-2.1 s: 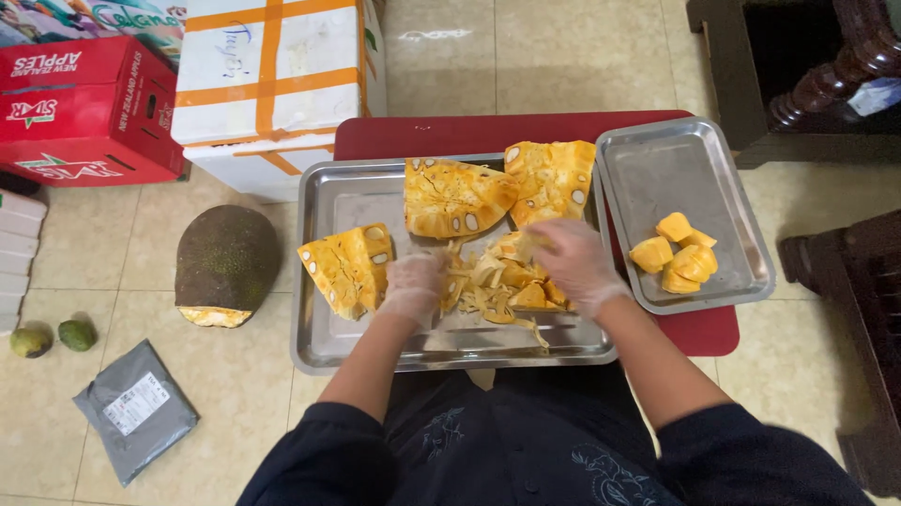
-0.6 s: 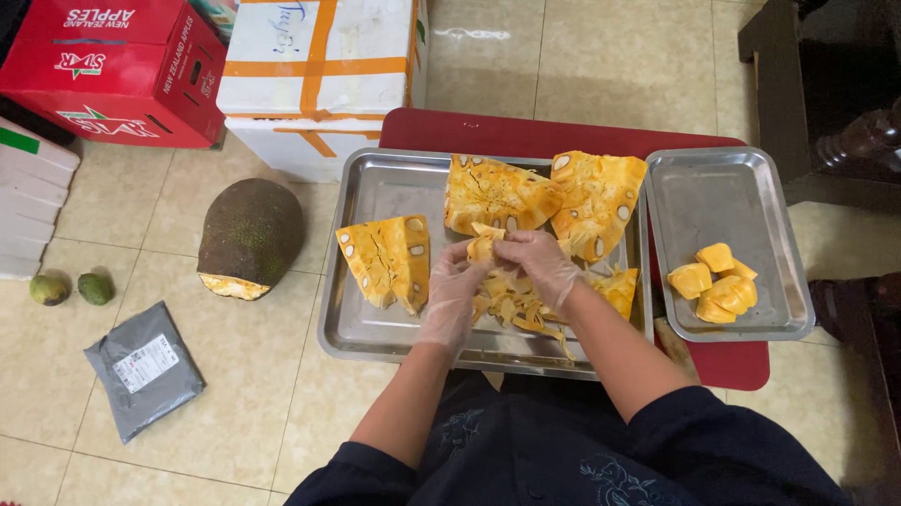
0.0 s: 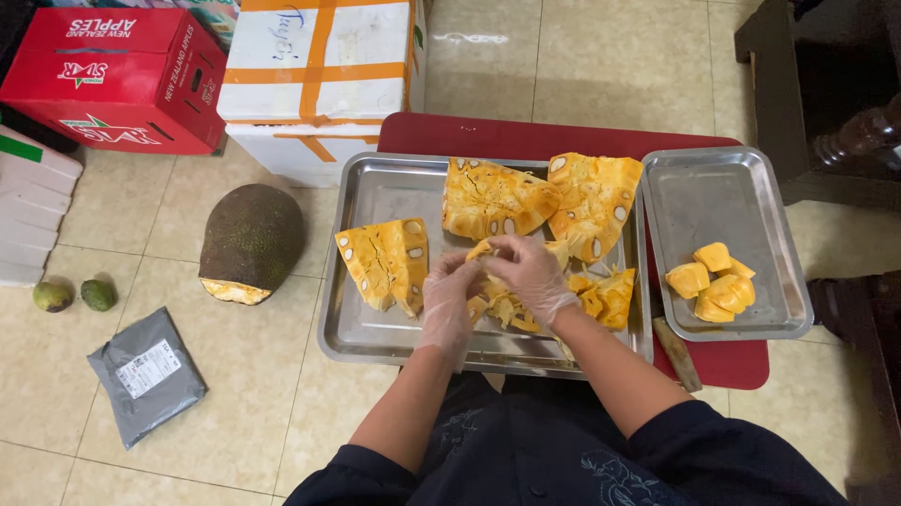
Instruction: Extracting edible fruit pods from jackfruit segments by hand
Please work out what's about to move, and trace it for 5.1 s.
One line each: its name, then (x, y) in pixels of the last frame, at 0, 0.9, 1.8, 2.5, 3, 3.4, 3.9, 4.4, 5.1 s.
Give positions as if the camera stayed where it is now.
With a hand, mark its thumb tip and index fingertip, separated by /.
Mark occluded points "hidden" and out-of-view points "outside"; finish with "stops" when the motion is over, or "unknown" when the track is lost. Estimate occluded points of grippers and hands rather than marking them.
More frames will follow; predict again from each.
small yellow jackfruit pod: (480, 253) (478, 268) (489, 272) (491, 259) (482, 263) (480, 263) (471, 259) (478, 257) (486, 262)
left hand: (480, 261)/(474, 256) (478, 270)/(466, 248) (495, 277)/(447, 225) (504, 282)/(447, 222) (474, 268)/(448, 235) (473, 271)/(435, 237) (469, 268)/(428, 237) (472, 270)/(435, 234) (479, 272)/(440, 238)
right hand: (478, 264)/(484, 247) (507, 262)/(505, 251) (501, 261)/(493, 273) (495, 272)/(501, 260) (511, 259)/(508, 259) (512, 278)/(499, 248) (500, 265)/(508, 263) (508, 262)/(501, 255) (540, 273)/(524, 262)

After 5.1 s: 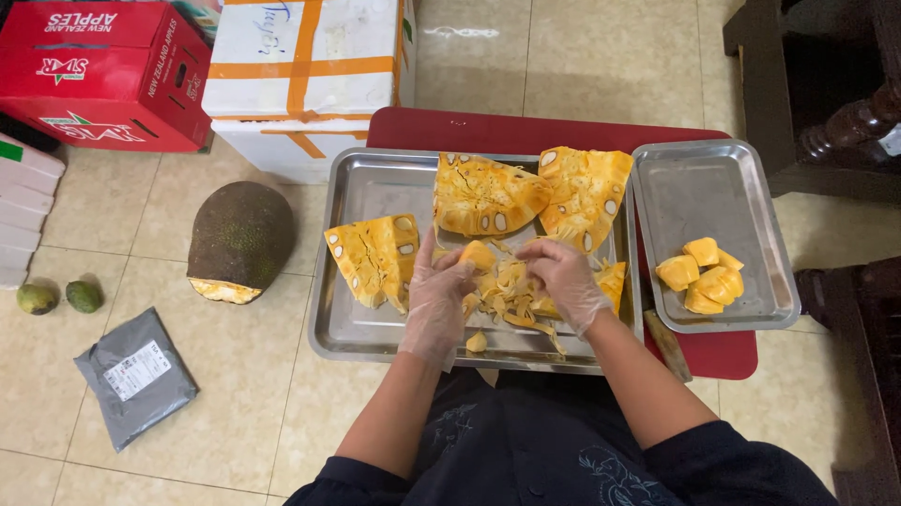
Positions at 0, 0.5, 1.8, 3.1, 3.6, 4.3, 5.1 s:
small yellow jackfruit pod: (477, 256) (528, 251) (713, 264) stops
left hand: (470, 267)/(431, 232) (491, 282)/(446, 225) (474, 343)/(473, 344) (478, 251)/(480, 288) (445, 275)/(437, 280) (523, 295)/(534, 305) (433, 297)/(424, 275)
right hand: (531, 266)/(515, 255) (526, 254)/(534, 248) (717, 261)/(716, 260) (554, 314)/(558, 300) (549, 325)/(560, 316) (507, 282)/(522, 289) (558, 258)/(563, 265)

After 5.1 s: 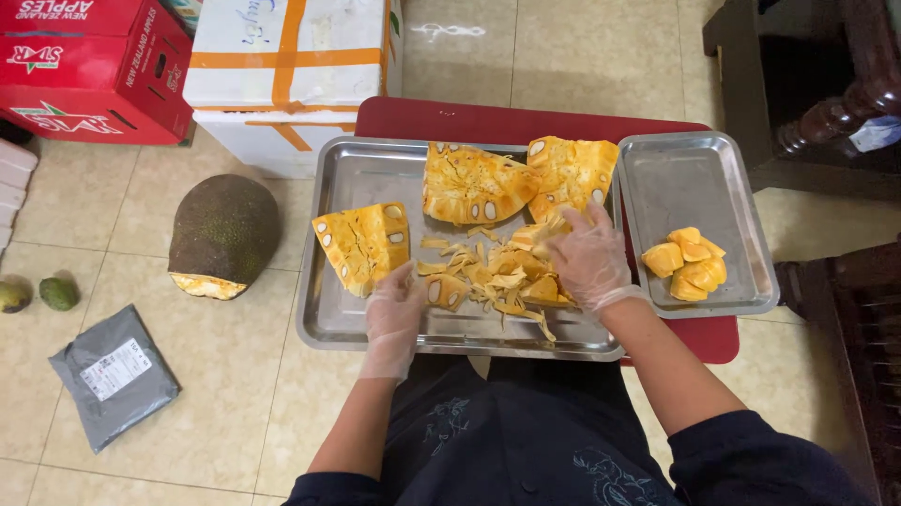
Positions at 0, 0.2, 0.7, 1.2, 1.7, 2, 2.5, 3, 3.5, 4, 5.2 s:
large fibrous jackfruit pod with cut seed: (445, 290) (445, 290) (451, 290) (462, 269) (476, 268) (481, 268) (490, 270) (492, 265) (480, 259) stops
left hand: (423, 285)/(414, 264) (419, 303)/(427, 268) (438, 301)/(448, 275) (488, 291)/(465, 259) (502, 288)/(473, 248) (507, 289)/(481, 246) (519, 293)/(494, 254) (507, 303)/(489, 246) (507, 279)/(477, 233) (512, 281)/(478, 236) (500, 292)/(472, 227)
right hand: (547, 245)/(551, 252) (501, 245)/(519, 243) (535, 281)/(549, 261) (496, 285)/(504, 247) (497, 279)/(499, 236) (502, 278)/(494, 230) (520, 266)/(505, 221) (511, 259)/(505, 252) (499, 267)/(500, 262) (500, 268)/(500, 264) (498, 266)/(496, 252)

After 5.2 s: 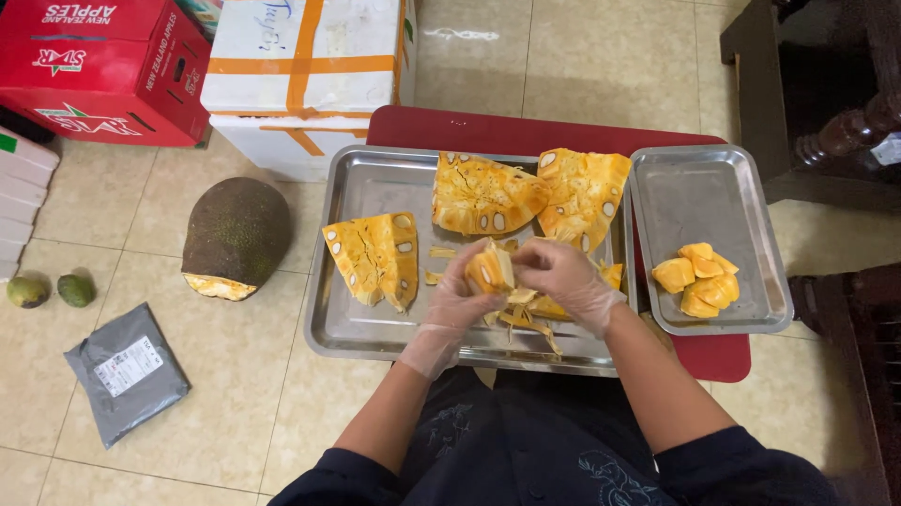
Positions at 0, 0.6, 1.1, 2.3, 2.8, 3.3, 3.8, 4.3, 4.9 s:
large fibrous jackfruit pod with cut seed: (490, 271) (484, 269) (486, 271) (496, 277) (493, 275) (489, 273) (493, 279) (496, 281) (506, 288)
left hand: (509, 304)/(481, 237) (511, 290)/(482, 239) (511, 292)/(483, 241) (504, 297)/(491, 248) (509, 295)/(483, 245) (513, 292)/(482, 246) (507, 296)/(489, 254) (502, 301)/(491, 255) (512, 322)/(503, 270)
right hand: (507, 277)/(505, 263) (502, 283)/(504, 255) (498, 284)/(504, 254) (517, 285)/(511, 255) (538, 261)/(533, 222) (503, 291)/(511, 243) (507, 292)/(513, 245) (518, 292)/(506, 247) (546, 281)/(523, 263)

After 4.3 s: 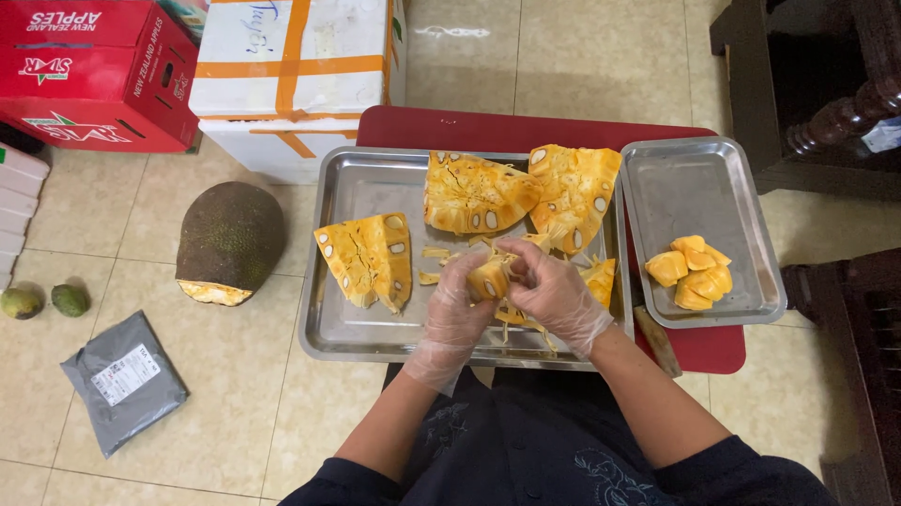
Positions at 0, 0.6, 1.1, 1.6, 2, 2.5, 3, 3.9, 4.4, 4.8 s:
large fibrous jackfruit pod with cut seed: (489, 280) (498, 287) (490, 296) (481, 275) (481, 273) (480, 270) (482, 272) (454, 290) (465, 273) (474, 288)
left hand: (496, 299)/(482, 254) (506, 320)/(496, 268) (496, 284)/(490, 267) (478, 265)/(476, 247) (480, 260)/(477, 249) (478, 259)/(471, 249) (485, 259)/(475, 249) (437, 275)/(456, 219) (460, 261)/(454, 257) (475, 277)/(462, 238)
right hand: (511, 290)/(497, 245) (538, 278)/(515, 261) (510, 280)/(505, 264) (509, 275)/(508, 272) (499, 284)/(503, 280) (496, 284)/(501, 276) (505, 279)/(506, 280) (532, 246)/(537, 262) (505, 261)/(502, 261) (500, 260)/(510, 260)

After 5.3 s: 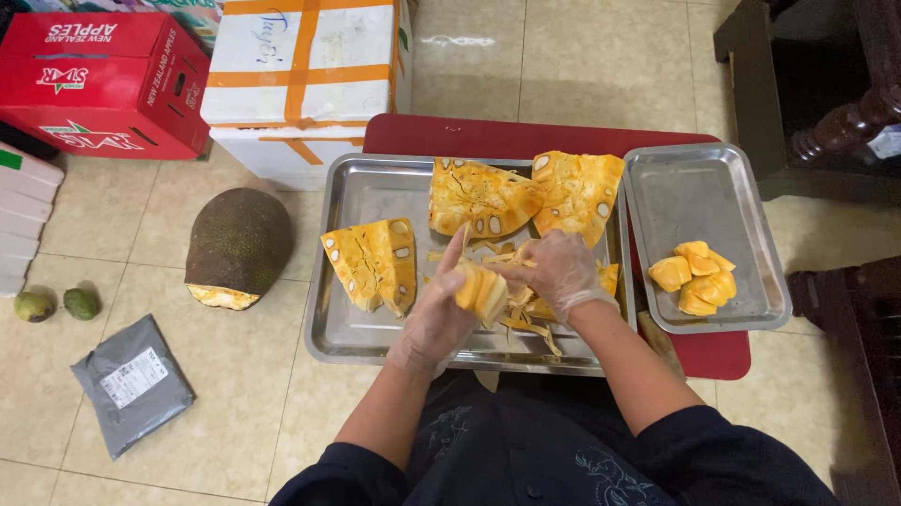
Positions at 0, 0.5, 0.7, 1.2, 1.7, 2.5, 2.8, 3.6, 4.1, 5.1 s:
large fibrous jackfruit pod with cut seed: (480, 292) (481, 267) (482, 265) (483, 268) (486, 289) (475, 273) (476, 269) (482, 257) (485, 255) (505, 259)
left hand: (468, 275)/(468, 218) (455, 253)/(471, 239) (460, 254)/(471, 242) (469, 261)/(473, 247) (472, 284)/(466, 230) (455, 266)/(468, 242) (456, 263)/(469, 239) (462, 254)/(469, 235) (464, 250)/(472, 232) (500, 251)/(489, 229)
right hand: (492, 273)/(525, 260) (498, 272)/(499, 257) (492, 276)/(501, 260) (496, 277)/(500, 271) (518, 251)/(530, 261) (489, 286)/(496, 277) (495, 286)/(498, 277) (500, 274)/(505, 266) (515, 263)/(512, 264) (539, 239)/(541, 242)

